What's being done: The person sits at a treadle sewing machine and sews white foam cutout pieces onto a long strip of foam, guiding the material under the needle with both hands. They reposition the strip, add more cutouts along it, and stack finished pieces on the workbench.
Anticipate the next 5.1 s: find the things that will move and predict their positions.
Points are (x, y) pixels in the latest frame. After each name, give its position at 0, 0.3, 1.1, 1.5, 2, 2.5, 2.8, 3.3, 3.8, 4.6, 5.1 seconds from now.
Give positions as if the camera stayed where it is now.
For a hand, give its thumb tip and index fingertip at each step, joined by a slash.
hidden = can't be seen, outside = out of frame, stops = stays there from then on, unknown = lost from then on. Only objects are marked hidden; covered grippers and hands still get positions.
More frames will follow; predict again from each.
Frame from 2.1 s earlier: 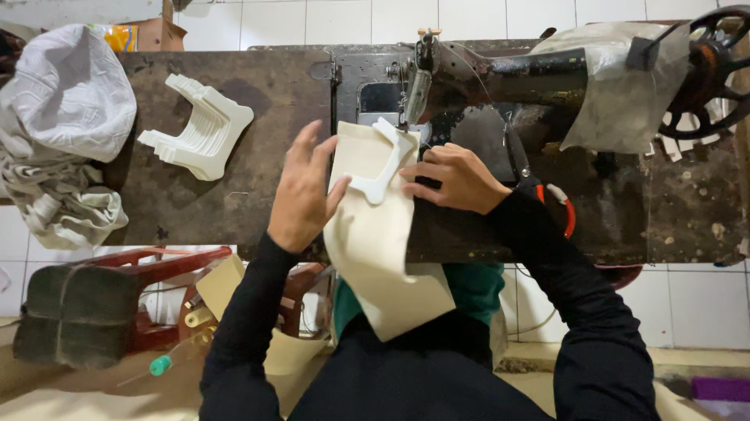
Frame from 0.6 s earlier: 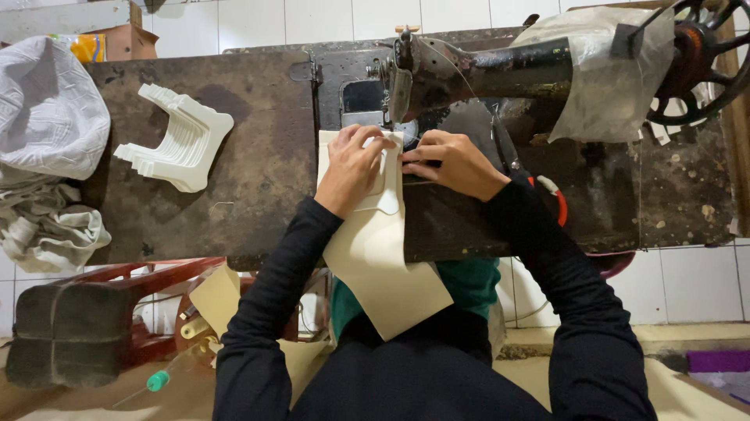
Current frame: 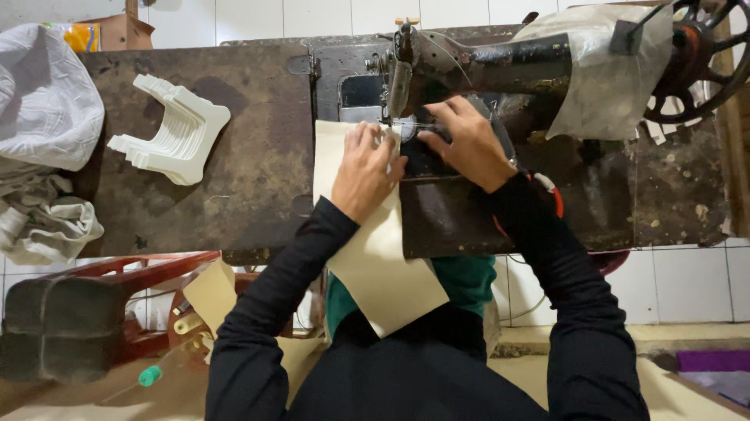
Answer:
long cream foam strip: (369, 240) (343, 240) (339, 240) (303, 231) (303, 227) (308, 228) (307, 227) (308, 227) (318, 235) (374, 240) (375, 241)
white U-shaped foam cutout: (387, 164) (380, 159) (376, 158) (361, 155) (363, 144) (361, 143) (360, 143) (361, 147) (367, 158) (393, 164) (393, 165)
left hand: (402, 162)/(391, 138) (386, 156)/(387, 135) (384, 156)/(386, 139) (369, 154)/(378, 136) (367, 147)/(379, 138) (365, 148)/(377, 138) (369, 147)/(377, 137) (366, 157)/(378, 142) (379, 157)/(378, 139) (384, 161)/(386, 138) (382, 177)/(401, 157)
right hand: (421, 138)/(422, 119) (438, 116)/(444, 118) (433, 86)/(427, 57) (439, 83)/(434, 57) (447, 83)/(438, 56) (448, 95)/(439, 75) (452, 99)/(444, 84) (448, 99)/(440, 90) (449, 107)/(445, 95) (442, 99)/(442, 80) (395, 234)/(414, 221)

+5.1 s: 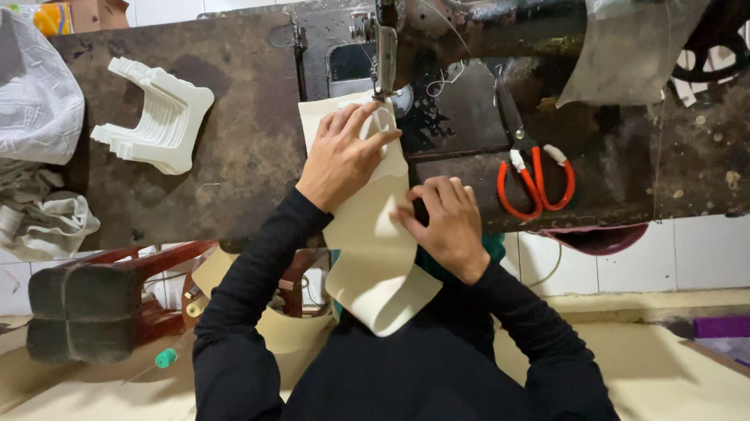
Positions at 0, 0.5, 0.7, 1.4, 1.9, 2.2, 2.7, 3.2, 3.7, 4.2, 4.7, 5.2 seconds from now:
long cream foam strip: (373, 222) (381, 225) (383, 221) (385, 220) (359, 214) (355, 210) (352, 194) (346, 175) (348, 171) (384, 187) (414, 159) (412, 162)
white U-shaped foam cutout: (389, 140) (390, 141) (389, 139) (388, 136) (382, 120) (380, 108) (374, 80) (371, 60) (369, 54) (353, 71) (349, 82) (353, 84)
left hand: (378, 154)/(397, 132) (390, 161)/(393, 132) (390, 165)/(390, 134) (389, 164)/(388, 129) (377, 149)/(381, 116) (373, 141)/(365, 108) (370, 123)/(363, 89) (366, 108)/(369, 92) (359, 99)/(368, 84) (367, 116)/(360, 92) (374, 120)/(359, 96) (371, 126)/(361, 102)
right hand: (394, 214)/(413, 200) (412, 208)/(428, 191) (415, 171)/(416, 139) (409, 136)/(395, 111) (408, 133)/(391, 108) (408, 131)/(391, 107) (412, 103)/(416, 92) (419, 76)/(415, 59) (422, 68)/(414, 60) (427, 75)/(417, 72) (426, 68)/(413, 55) (411, 82)/(412, 88)

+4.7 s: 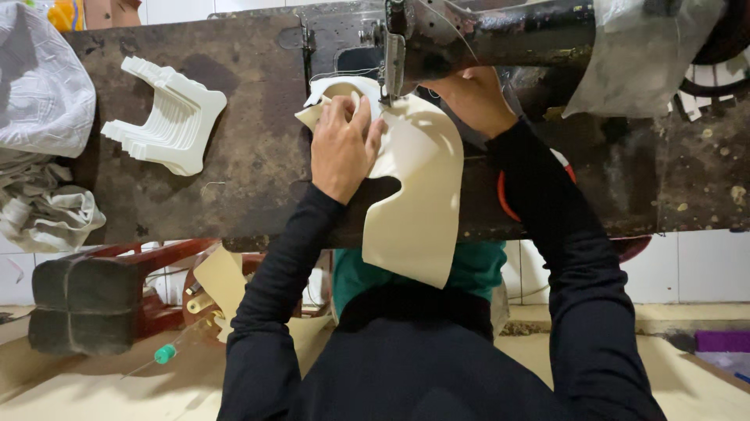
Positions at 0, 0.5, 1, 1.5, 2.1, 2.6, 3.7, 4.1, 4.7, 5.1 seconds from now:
long cream foam strip: (420, 164) (417, 167) (413, 168) (383, 169) (378, 160) (368, 172) (365, 172) (356, 170) (350, 171) (326, 138)
white U-shaped foam cutout: (357, 85) (361, 88) (362, 63) (371, 50) (381, 50) (381, 50) (381, 50) (383, 42) stops
white U-shaped foam cutout: hidden hidden hidden hidden (193, 119) (393, 156) (395, 142) (384, 143) (382, 144) (361, 125)
black spoked sewing machine handwheel: (723, 33) (723, 33) (736, 26) (742, 16) (742, 16) (742, 16) (742, 16) (745, 10) (742, 18) (742, 18)
left hand: (381, 124)/(366, 99) (377, 130)/(368, 106) (375, 115)/(369, 89) (371, 97)/(358, 59) (210, 125)/(187, 117) (389, 161)/(382, 137) (407, 137)/(388, 111) (397, 137)/(386, 112) (392, 132)/(384, 112) (373, 126)/(377, 108)
right hand: (434, 74)/(422, 61) (419, 87)/(419, 93) outside (646, 122)/(653, 127) (404, 40)/(398, 12) (404, 194)/(412, 125) (425, 193)/(435, 133) outside outside (407, 20)/(396, 10)

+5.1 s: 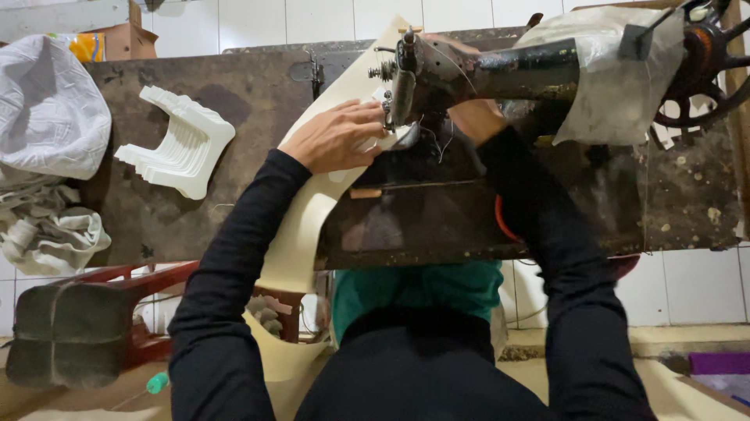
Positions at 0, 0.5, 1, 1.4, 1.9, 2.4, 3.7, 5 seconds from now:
long cream foam strip: (330, 164) (289, 153) (285, 158) (286, 155) (292, 154) (313, 161) (331, 188) (379, 211)
white U-shaped foam cutout: (389, 76) hidden hidden hidden hidden (383, 83) (376, 83) (373, 86)
white U-shaped foam cutout: (366, 152) (369, 145) (369, 144) (364, 144) (364, 148) (369, 159) (392, 166) (396, 165)
left hand: (376, 152)/(380, 136) (373, 152)/(374, 141) (371, 151)/(374, 142) (373, 151)/(377, 143) (373, 154)/(372, 146) (379, 155)/(377, 141) (367, 137)/(378, 129) (380, 163)/(385, 146)
right hand: (409, 59)/(399, 50) (422, 64)/(407, 38) (430, 110)/(429, 91) (435, 118)/(433, 101) (428, 100)/(434, 43) (439, 101)/(433, 84) (364, 265)/(349, 255) (454, 222)/(437, 206)

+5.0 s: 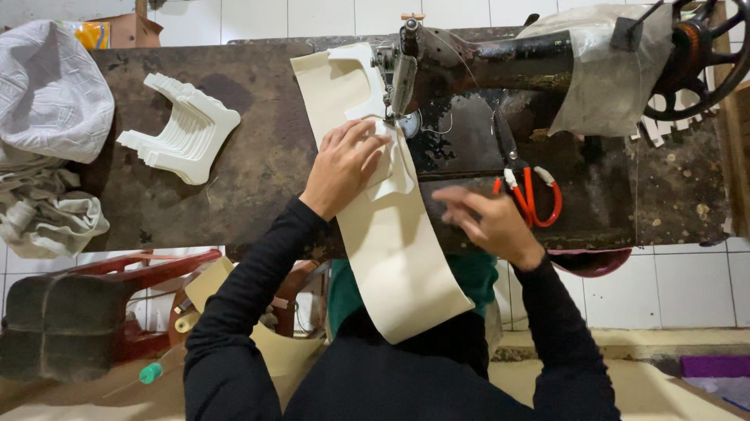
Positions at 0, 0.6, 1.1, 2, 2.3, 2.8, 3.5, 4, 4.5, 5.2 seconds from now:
long cream foam strip: (377, 205) (380, 203) (379, 201) (375, 190) (364, 174) (360, 166) (357, 142) (350, 143) (358, 143) (393, 164)
white U-shaped foam cutout: (374, 80) (377, 78) (376, 70) (385, 58) (387, 48) (388, 50) hidden hidden (381, 47) (328, 50)
white U-shaped foam cutout: (395, 158) (400, 158) (400, 157) (398, 149) (395, 138) (392, 120) (388, 101) (387, 95) (385, 96) (368, 95)
left hand: (379, 156)/(385, 138) (388, 167)/(390, 142) (394, 167)/(388, 142) (392, 173)/(385, 139) (387, 166)/(381, 131) (383, 147)/(371, 117) (375, 138)/(380, 116) (369, 126)/(377, 118) (368, 131)/(376, 111) (381, 145)/(371, 127)
right hand: (451, 214)/(435, 198) (413, 164)/(407, 141) (414, 150)/(403, 136) (414, 148)/(402, 136) (414, 148)/(403, 137) (413, 149)/(404, 136) (432, 108)/(433, 102) (420, 115)/(415, 99) (431, 104)/(421, 99) (423, 111)/(418, 99)

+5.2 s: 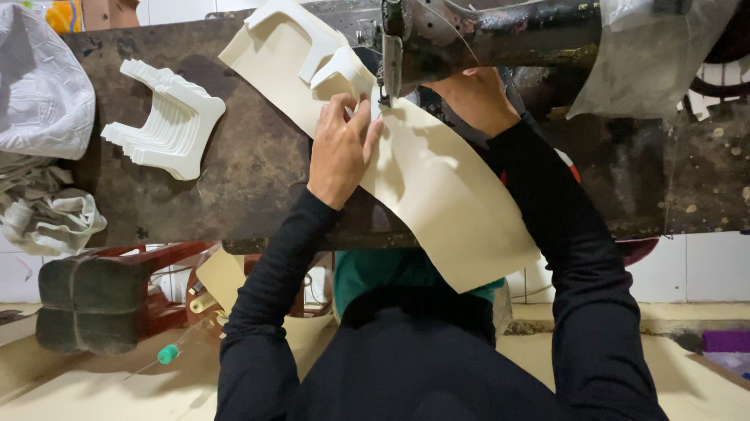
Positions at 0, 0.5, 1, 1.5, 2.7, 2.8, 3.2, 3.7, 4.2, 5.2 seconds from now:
long cream foam strip: (393, 146) (395, 147) (392, 143) (365, 120) (354, 117) (355, 116) (357, 117) (357, 115) (353, 114) (318, 109)
white U-shaped foam cutout: (305, 23) (305, 19) (297, 15) outside outside outside outside outside outside hidden
white U-shaped foam cutout: (357, 72) (362, 73) (358, 63) (377, 58) (381, 58) (381, 58) (381, 58) (381, 58) (382, 53) (387, 46)
white U-shaped foam cutout: hidden hidden hidden hidden (401, 160) (398, 160) (400, 150) (399, 141) (392, 145) (361, 119)
black spoked sewing machine handwheel: (729, 35) (729, 35) (744, 23) outside outside outside outside outside outside outside
left hand: (379, 125)/(368, 105) (375, 128)/(369, 108) (372, 118)/(371, 92) (364, 101)/(351, 68) (381, 153)/(384, 135) (378, 144)/(385, 122) (380, 134)/(387, 115) (406, 132)/(387, 109) (402, 127)/(386, 109) (373, 125)/(370, 112)
right hand: (427, 82)/(421, 68) (421, 75)/(415, 65) outside (742, 30)/outside (404, 227)/(414, 130) (404, 230)/(413, 134) (403, 231)/(411, 137) (400, 232)/(408, 136) outside (439, 57)/(442, 60)

